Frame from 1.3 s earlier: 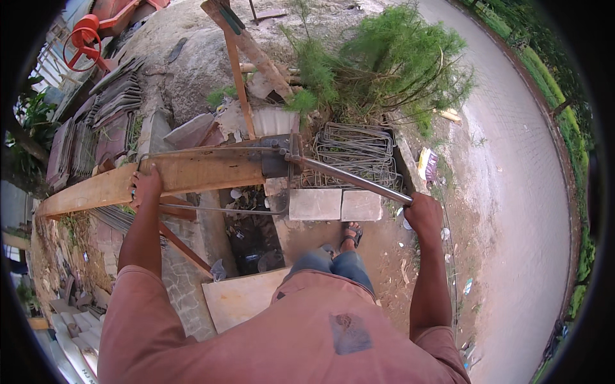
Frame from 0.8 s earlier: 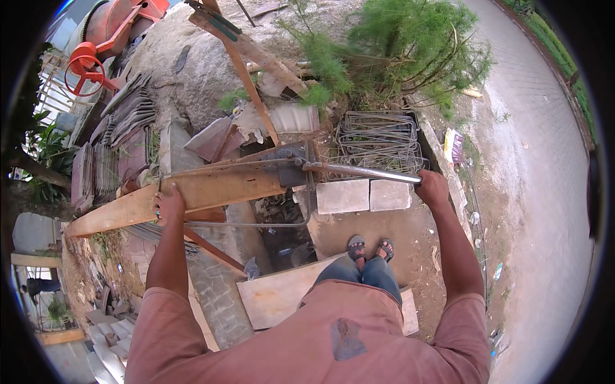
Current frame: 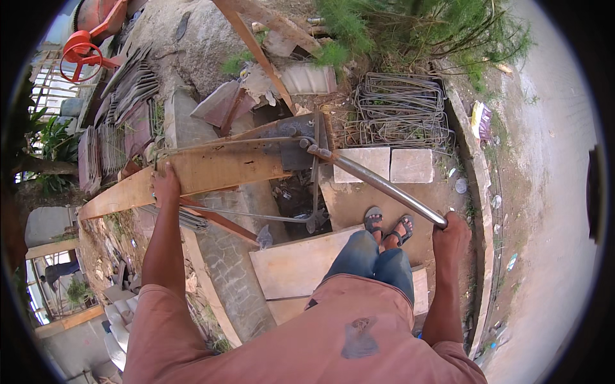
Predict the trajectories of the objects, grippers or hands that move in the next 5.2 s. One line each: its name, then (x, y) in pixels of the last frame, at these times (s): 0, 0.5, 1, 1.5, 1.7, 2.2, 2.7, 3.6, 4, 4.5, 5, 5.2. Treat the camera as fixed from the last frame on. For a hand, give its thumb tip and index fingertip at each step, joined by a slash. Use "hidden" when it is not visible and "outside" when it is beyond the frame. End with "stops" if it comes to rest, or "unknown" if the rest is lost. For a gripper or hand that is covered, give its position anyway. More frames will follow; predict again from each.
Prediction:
steel rebar bending lever: (380, 182) (410, 168) (401, 180) (404, 174) (421, 120) (466, 179) (463, 174) (406, 141) (403, 132) (408, 125) (428, 62) (407, 59)
bent rebar stirrup: (250, 216) (267, 212) (252, 199) (266, 197) (259, 198) (265, 210) (315, 250) (324, 247) (323, 245) (322, 243) (323, 249) (324, 252)
left hand: (169, 161)/(153, 169) (178, 161)/(160, 168) (172, 155)/(155, 162) (180, 155)/(163, 163) (177, 163)/(160, 163) (244, 220)/(236, 213) (239, 224)/(242, 232) (254, 216)/(260, 226) (253, 211)/(259, 223) (251, 210)/(257, 221) (252, 209)/(258, 221) (254, 206)/(259, 219)
right hand: (442, 212)/(448, 223) (469, 202)/(485, 194) (445, 226)/(475, 236) (447, 217)/(470, 224) (458, 178)/(470, 188) (476, 196)/(484, 206) (479, 188)/(489, 193) (464, 148)/(479, 155) (463, 145)/(472, 144) (460, 139)/(467, 133) (445, 53)/(438, 21) (425, 50)/(419, 17)

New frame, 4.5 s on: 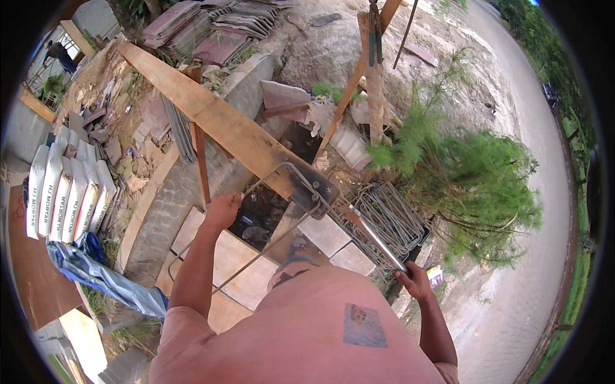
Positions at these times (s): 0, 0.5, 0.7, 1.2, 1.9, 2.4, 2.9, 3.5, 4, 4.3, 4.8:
steel rebar bending lever: (375, 238) (417, 220) (407, 209) (414, 193) (411, 186) (413, 206) (392, 225) (381, 226) (388, 230) (394, 197) (389, 182)
right hand: (396, 273)/(404, 273) (430, 224)/(447, 205) (420, 214)/(438, 195) (424, 198)/(439, 177) (424, 197)/(443, 180) (432, 203)/(448, 187) (415, 241)/(428, 259) (398, 257)/(410, 259) (410, 239)/(419, 234) (418, 199)/(426, 192) (412, 176)/(417, 166)

